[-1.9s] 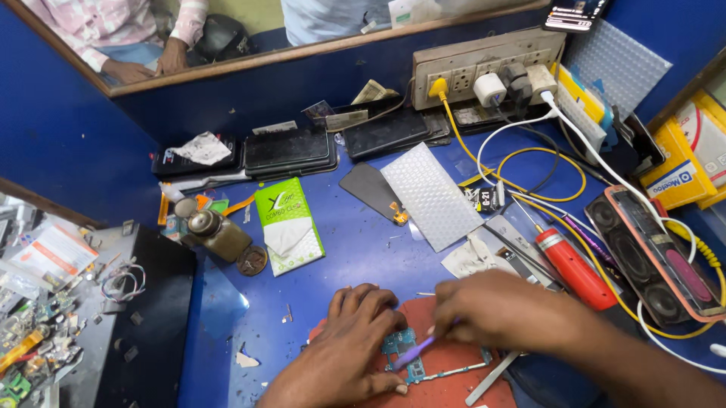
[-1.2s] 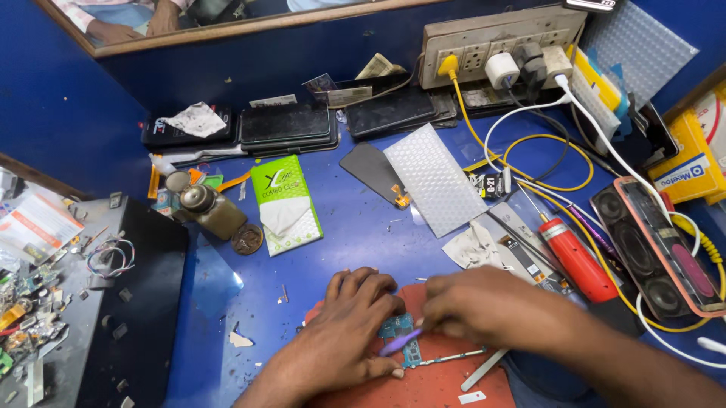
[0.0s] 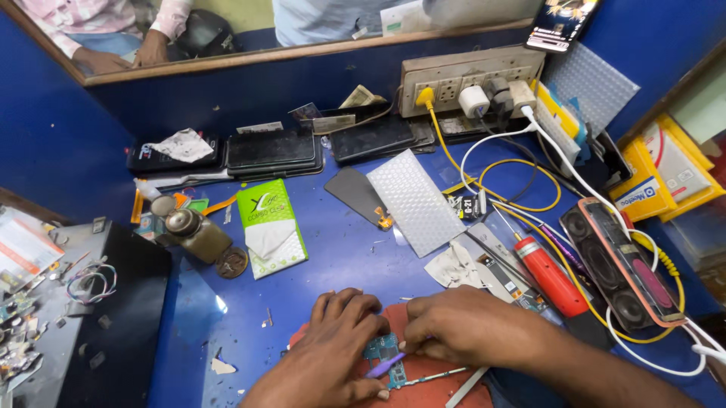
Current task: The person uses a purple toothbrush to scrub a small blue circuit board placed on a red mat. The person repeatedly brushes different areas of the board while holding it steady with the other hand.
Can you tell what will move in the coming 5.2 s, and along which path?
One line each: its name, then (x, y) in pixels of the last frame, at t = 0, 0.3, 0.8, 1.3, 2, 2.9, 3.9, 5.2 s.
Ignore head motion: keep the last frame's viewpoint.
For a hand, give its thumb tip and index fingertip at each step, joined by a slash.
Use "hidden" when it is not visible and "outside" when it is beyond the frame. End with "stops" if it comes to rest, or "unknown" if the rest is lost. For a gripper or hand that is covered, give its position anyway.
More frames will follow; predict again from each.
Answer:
purple toothbrush: (389, 364) (393, 363) (395, 338) (399, 338) (384, 347) (393, 368) (388, 352) (374, 356)
left hand: (377, 396)/(380, 327) (379, 394)/(378, 325) (377, 392)/(368, 328) (377, 400)/(370, 325) (310, 311)/(327, 296) (313, 293)/(319, 284) (316, 304)/(322, 292) (331, 316)/(337, 302)
right hand: (422, 351)/(410, 345) (426, 350)/(415, 341) (435, 332)/(415, 321) (429, 343)/(417, 332) (434, 351)/(422, 341) (439, 358)/(422, 351) (423, 353)/(412, 343) (412, 350)/(399, 343)

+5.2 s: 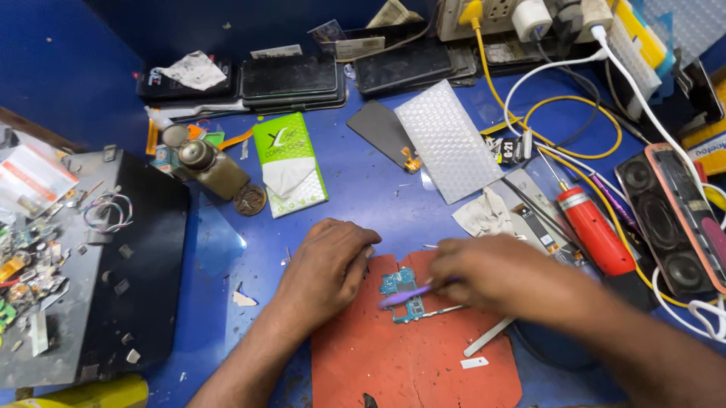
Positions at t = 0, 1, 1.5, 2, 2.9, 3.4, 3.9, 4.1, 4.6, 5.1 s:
purple toothbrush: (408, 295) (425, 275) (430, 278) (405, 296) (406, 285) (424, 279) (431, 272) (412, 277) (419, 276) (457, 240)
left hand: (366, 253)/(373, 240) (366, 253)/(373, 244) (370, 253)/(375, 244) (370, 252)/(375, 243) (368, 251)/(375, 241) (384, 275)/(389, 251) (398, 321)/(407, 262) (398, 322)/(407, 262) (399, 325)/(406, 262) (401, 333)/(397, 265)
right hand: (448, 293)/(435, 284) (460, 281)/(450, 266) (456, 288)/(447, 275) (448, 300)/(443, 286) (454, 288)/(453, 279) (470, 286)/(454, 273) (461, 282)/(447, 267) (447, 282)/(428, 270) (454, 283)/(444, 271) (484, 244)/(475, 226)

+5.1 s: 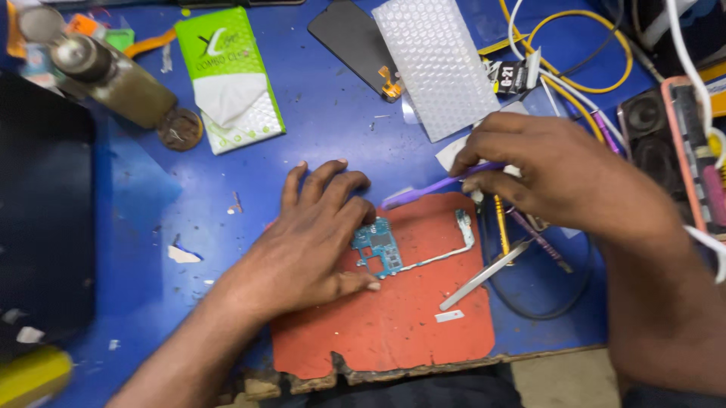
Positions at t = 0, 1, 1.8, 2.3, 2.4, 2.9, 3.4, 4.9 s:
purple toothbrush: (440, 185) (401, 240) (410, 220) (396, 215) (412, 205) (408, 216) (395, 226) (428, 234)
left hand: (369, 290)/(366, 213) (358, 279)/(376, 222) (371, 276)/(362, 208) (366, 273)/(366, 208) (366, 273)/(364, 211) (342, 221)/(345, 191) (334, 208)/(341, 197) (369, 283)/(370, 204)
right hand: (472, 190)/(463, 168) (430, 208)/(419, 208) (449, 206)/(438, 198) (448, 211)/(431, 202) (450, 214)/(437, 198) (453, 222)/(439, 209) (450, 229)/(440, 216) (463, 235)/(449, 222)

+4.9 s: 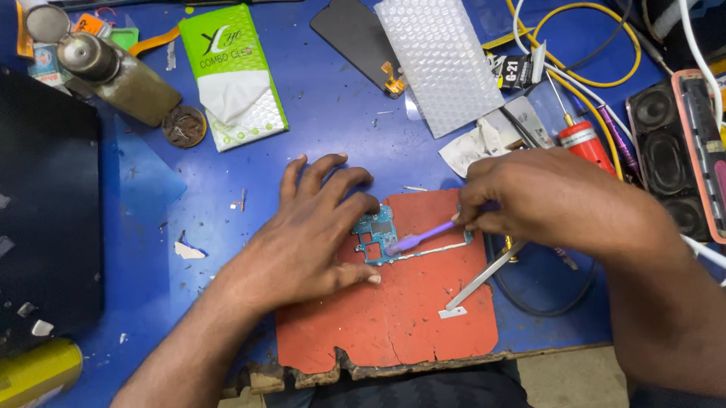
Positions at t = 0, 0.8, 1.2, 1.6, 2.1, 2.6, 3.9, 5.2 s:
purple toothbrush: (429, 235) (474, 96) (446, 161) (409, 207) (380, 215) (393, 208) (385, 217) (410, 203)
small blue circuit board: (377, 235) (370, 213) (371, 222) stops
left hand: (371, 283)/(371, 204) (355, 203)/(360, 200) (361, 224)/(362, 185) (365, 257)/(363, 187) (369, 244)/(367, 182) (384, 258)/(381, 194) (319, 205)/(340, 198) (531, 281)/(531, 232)
right hand: (464, 235)/(451, 223) (503, 117)/(509, 87) (475, 171)/(463, 153) (440, 224)/(429, 206) (431, 232)/(413, 220) (448, 220)/(440, 209) (418, 203)/(414, 185) (482, 123)/(375, 133)

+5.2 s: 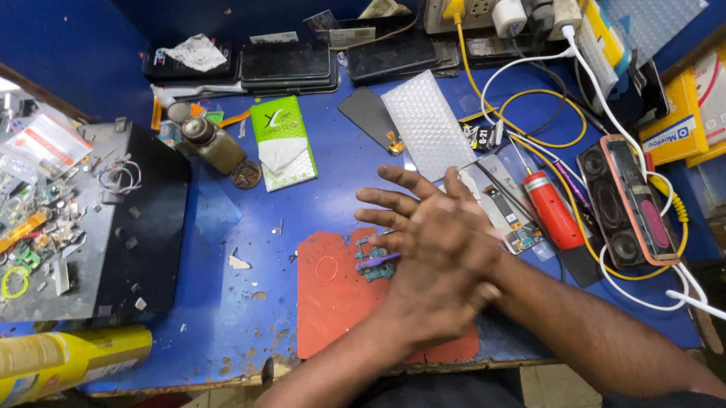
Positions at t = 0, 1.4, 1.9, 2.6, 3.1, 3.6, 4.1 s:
creased banknote: hidden hidden (400, 130) (369, 198) (368, 199) (371, 194) (375, 187)
left hand: (499, 283)/(496, 243) (365, 192)/(365, 153) (368, 190)/(371, 165) (339, 174)/(354, 175) (336, 176)/(354, 174) (343, 178)/(357, 171) (357, 189)/(362, 179)
right hand: (454, 164)/(380, 174) outside (413, 145)/(418, 130) (397, 176)/(389, 171) (389, 177)/(389, 172) (384, 191)/(389, 188) (388, 180)/(393, 154)

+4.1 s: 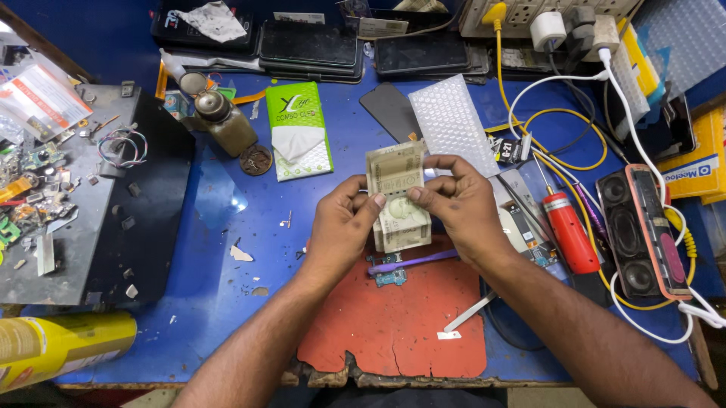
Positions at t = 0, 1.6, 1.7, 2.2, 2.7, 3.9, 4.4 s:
purple toothbrush: (422, 261) (422, 261) (422, 261) (422, 261) (422, 261) (416, 258) (460, 238)
creased banknote: (398, 197) outside outside (361, 83) outside hidden hidden
left hand: (381, 197)/(385, 187) (377, 208)/(394, 171) (379, 209)/(394, 172) (331, 161)/(290, 120) (46, 321)/(38, 303) (257, 270)/(250, 249) (407, 278)/(406, 224)
right hand: (413, 191)/(420, 164) outside outside (378, 67)/(376, 48) (472, 193)/(472, 165) (436, 251)/(432, 239) (477, 243)/(465, 228)

